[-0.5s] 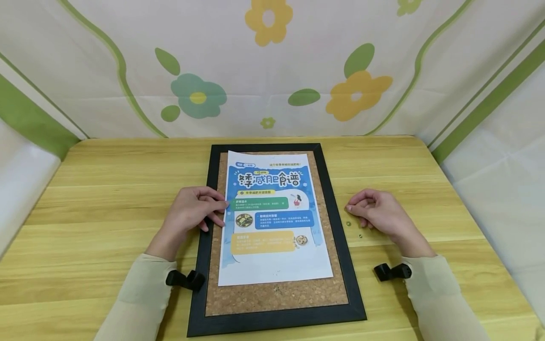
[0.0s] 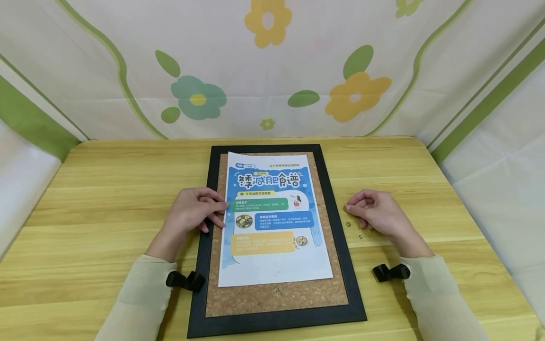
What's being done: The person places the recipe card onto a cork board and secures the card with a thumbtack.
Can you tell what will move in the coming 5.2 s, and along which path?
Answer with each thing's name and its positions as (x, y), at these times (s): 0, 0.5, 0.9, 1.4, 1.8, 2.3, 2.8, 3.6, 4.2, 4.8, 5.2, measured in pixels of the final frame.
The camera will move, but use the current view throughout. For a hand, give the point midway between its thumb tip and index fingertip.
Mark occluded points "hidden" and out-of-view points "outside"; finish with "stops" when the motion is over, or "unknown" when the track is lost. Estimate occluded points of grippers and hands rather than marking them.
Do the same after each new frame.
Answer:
small metal thumbtack: (345, 207) (346, 208) (345, 208) (345, 209) (345, 207) (345, 205) (344, 203) (325, 201) (318, 200) stops
right hand: (350, 208) (350, 208) (350, 209) (349, 209) (348, 207) (348, 204) (349, 202) (327, 199) (320, 198) (316, 198) (316, 199)

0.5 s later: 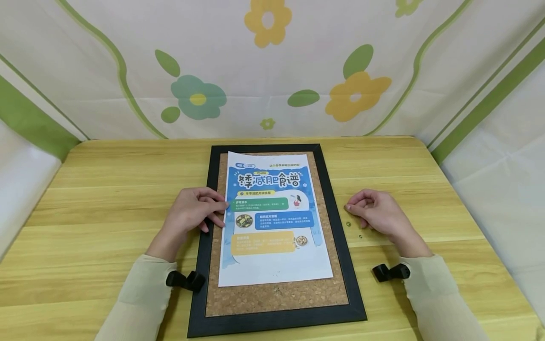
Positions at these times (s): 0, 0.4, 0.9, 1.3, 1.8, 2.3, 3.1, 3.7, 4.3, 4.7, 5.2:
small metal thumbtack: (346, 207) (345, 208) (346, 208) (346, 207) (345, 205) (344, 203) (325, 200) (318, 200) stops
right hand: (350, 208) (350, 208) (349, 209) (348, 207) (348, 204) (349, 202) (327, 199) (320, 197) (316, 198) stops

